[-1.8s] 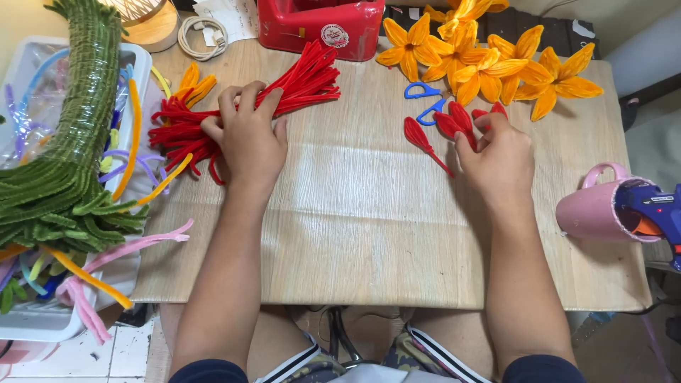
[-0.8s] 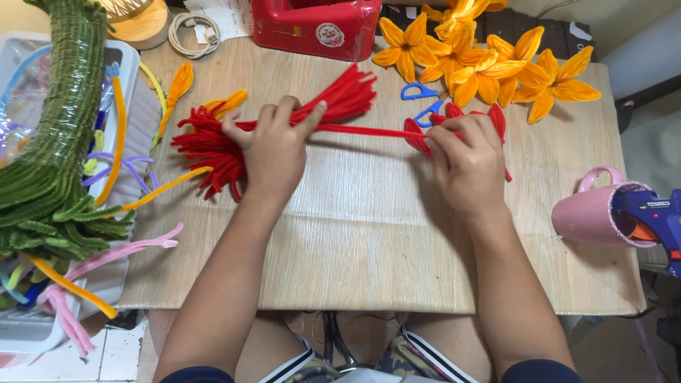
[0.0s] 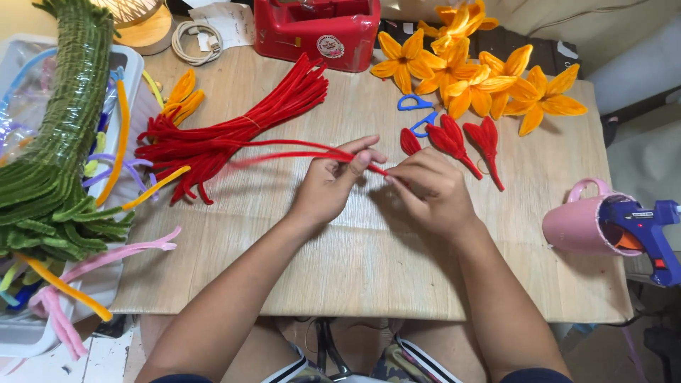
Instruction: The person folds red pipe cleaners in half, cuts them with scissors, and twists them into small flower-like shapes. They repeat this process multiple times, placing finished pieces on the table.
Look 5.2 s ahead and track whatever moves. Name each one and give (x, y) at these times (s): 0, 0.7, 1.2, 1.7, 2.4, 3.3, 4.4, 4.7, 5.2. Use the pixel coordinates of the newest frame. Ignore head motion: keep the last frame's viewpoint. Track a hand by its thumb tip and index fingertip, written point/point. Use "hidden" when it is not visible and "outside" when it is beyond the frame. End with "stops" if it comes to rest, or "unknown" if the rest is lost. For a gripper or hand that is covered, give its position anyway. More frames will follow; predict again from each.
red pipe cleaner: (314, 154) (352, 142) (400, 223) (400, 223) (403, 217) (397, 229) (417, 173) (429, 170) (426, 200)
red pipe cleaner: (309, 145) (309, 131) (366, 133) (410, 184) (395, 157) (394, 120) (460, 156) (456, 207) (395, 149)
left hand: (369, 155)/(378, 139) (323, 124)/(336, 135) (397, 196)/(381, 226) (399, 210)/(385, 235) (397, 184)/(396, 206) (393, 188)/(393, 209) (393, 198)/(387, 206) (394, 205)/(389, 208) (391, 176)/(394, 196)
right hand: (386, 176)/(384, 175) (468, 144)/(463, 149) (395, 162)/(390, 170) (394, 158)/(395, 154) (405, 158)/(401, 157) (402, 163)/(397, 162) (444, 144)/(440, 142) (470, 132)/(465, 126) (437, 145)/(432, 145)

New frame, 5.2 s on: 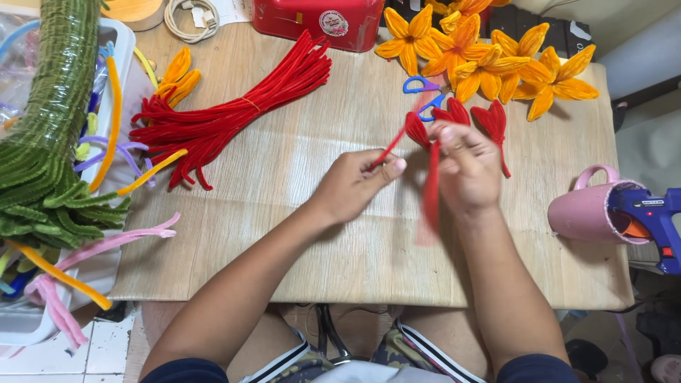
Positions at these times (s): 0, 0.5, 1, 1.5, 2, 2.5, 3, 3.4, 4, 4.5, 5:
red pipe cleaner: (432, 186) (427, 160) (428, 175) (359, 125) (350, 124) (352, 124) (354, 125) (354, 119) (345, 113) (335, 109) (345, 118)
red pipe cleaner: (402, 133) (429, 115) (451, 142) (343, 116) (335, 102) (339, 97) (343, 98) (336, 97) (323, 100) (307, 107) (324, 114)
blue-handled scissors: (429, 94) (429, 94) (429, 94) (429, 94) (429, 94) (432, 103) (436, 110) (437, 110) (432, 119) (401, 169) (400, 185)
left hand: (398, 161)/(400, 182) (405, 177)/(407, 199) (413, 202)/(416, 211) (358, 130)/(369, 140) (355, 127)/(362, 135) (360, 128)/(365, 136) (362, 131)/(368, 139) (360, 124)/(371, 128) (351, 117)/(360, 119) (340, 111)/(355, 114) (356, 123)/(368, 128)
right hand: (445, 130)/(440, 130) (456, 128)/(452, 126) (450, 124)/(450, 128) (472, 113)/(465, 108) (425, 123)/(435, 109) (419, 113)/(426, 96) (445, 128)/(449, 128) (453, 130)/(448, 126) (442, 136)/(441, 124) (391, 196)/(383, 161) (392, 216)/(374, 180)

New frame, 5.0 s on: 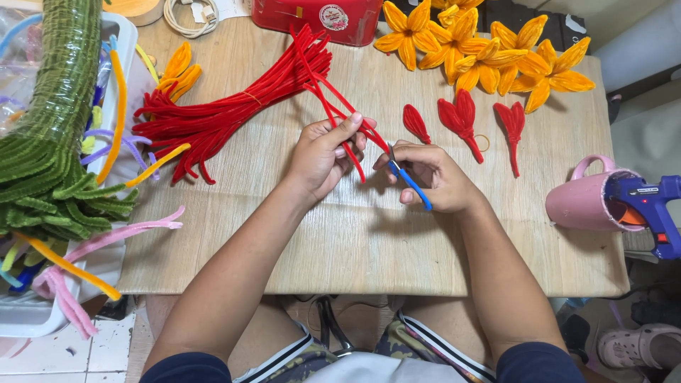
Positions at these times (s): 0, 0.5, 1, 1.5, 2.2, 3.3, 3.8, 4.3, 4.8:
red pipe cleaner: (347, 111) (356, 113) (359, 114) (347, 112) (357, 111) (405, 155) (400, 153) (394, 164) (396, 163)
short red pipe cleaner piece: hidden hidden hidden (336, 115) (347, 114) (386, 158) (395, 188) (363, 124) (379, 136)
red pipe cleaner: (327, 106) (334, 108) (336, 106) (323, 101) (340, 98) (412, 108) (427, 124) (374, 109) (402, 103)
blue-handled scissors: (403, 174) (403, 170) (402, 164) (403, 162) (390, 182) (401, 194) stops
left hand: (359, 115)/(370, 120) (376, 126)/(379, 137) (380, 135)/(382, 147) (371, 123)/(370, 141) (375, 128)/(368, 148) (398, 163)/(389, 183) (393, 169)/(383, 188) (392, 139)/(388, 168) (400, 150)/(397, 175)
right hand: (395, 205)/(377, 171) (390, 204)/(383, 167) (389, 194)/(389, 173) (385, 186)/(388, 159) (401, 196)/(393, 178) (413, 130)/(408, 131) (394, 138)/(395, 139) (406, 138)/(398, 139) (397, 146)/(390, 147)

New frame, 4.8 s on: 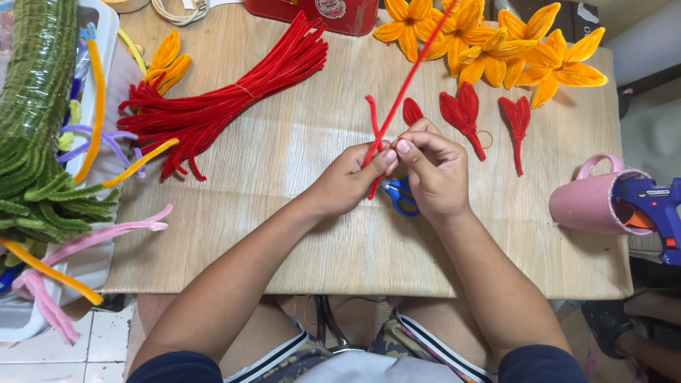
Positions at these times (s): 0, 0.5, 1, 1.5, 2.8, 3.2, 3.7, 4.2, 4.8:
red pipe cleaner: (392, 162) (404, 145) (411, 140) (388, 106) stops
short red pipe cleaner piece: (376, 133) (353, 119) (332, 105) (341, 98) (381, 150) (376, 144) (394, 157) (396, 145) (403, 141)
red pipe cleaner: (400, 98) (457, 144) (331, 78) (339, 84) (440, 129) (452, 128) (400, 106) (473, 126) (299, 101)
left hand: (397, 148)/(393, 174) (389, 164)/(378, 180) (351, 116)/(368, 144) (359, 117)/(377, 128) (383, 166)/(371, 173) (377, 172)/(368, 172) (392, 139)/(403, 173) (386, 162)/(377, 175) (340, 119)/(362, 147)
right hand: (394, 143)/(386, 144) (414, 125)/(412, 126) (421, 110)/(421, 111) (356, 165)/(348, 161) (379, 136)/(378, 127) (374, 144)/(372, 136) (391, 140)/(390, 140) (402, 132)/(401, 129) (406, 128)/(412, 109)

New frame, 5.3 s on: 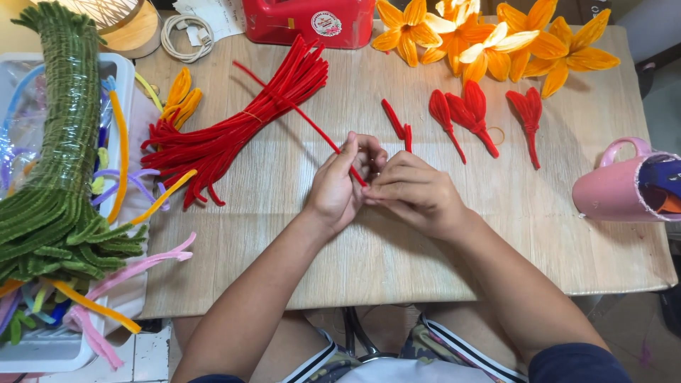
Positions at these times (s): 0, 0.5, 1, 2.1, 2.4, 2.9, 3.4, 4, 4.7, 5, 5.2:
red pipe cleaner: (303, 116) (351, 171) (405, 201) (408, 196) (409, 197) (410, 197) (385, 209) (407, 154) (420, 136) stops
left hand: (347, 133)/(377, 147) (307, 114)/(327, 146) (391, 166)/(386, 196) (395, 195)/(380, 200) (396, 194)/(382, 199) (395, 195)/(384, 198) (387, 157)/(406, 172) (396, 167)/(392, 184) (384, 166)/(380, 170) (381, 166)/(378, 174) (369, 167)/(371, 180)
right hand: (367, 199)/(364, 195) (446, 227)/(440, 219) (412, 137)/(416, 132) (400, 147)/(401, 138) (407, 141)/(407, 135) (413, 139)/(412, 140) (399, 157)/(395, 163) (425, 134)/(422, 133) (454, 111)/(451, 109) (459, 104)/(459, 102) (454, 104)/(456, 102)

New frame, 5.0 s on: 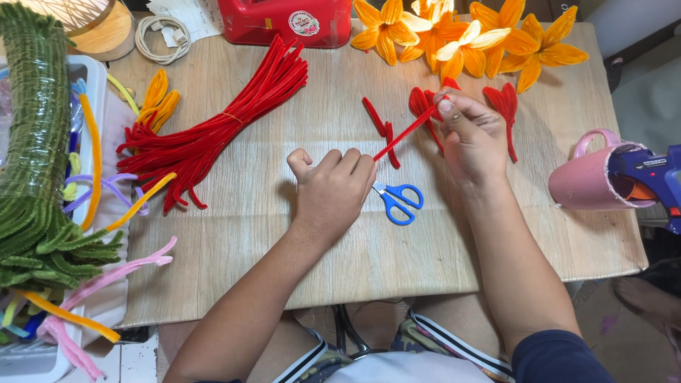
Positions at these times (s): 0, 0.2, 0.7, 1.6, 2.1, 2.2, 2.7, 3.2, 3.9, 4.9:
red pipe cleaner: (404, 134) (402, 135) (413, 140) (338, 141) (336, 141) (330, 145) (337, 149) (341, 152) (373, 171) (374, 174)
left hand: (366, 164)/(363, 172) (354, 165)/(357, 177) (385, 177)/(370, 187) (331, 121)/(340, 122) (313, 109)/(327, 112) (307, 109)/(322, 112) (319, 114)/(332, 119) (334, 118)/(345, 127) (379, 149)/(382, 176) (374, 155)/(373, 184)
right hand: (440, 100)/(441, 99) (436, 100)/(437, 99) (441, 97)/(438, 99) (359, 186)/(349, 180) (365, 177)/(367, 177) (359, 184)/(360, 188) (359, 188)/(352, 186) (368, 182)/(365, 184) (371, 154)/(369, 149) (373, 157)/(380, 150)

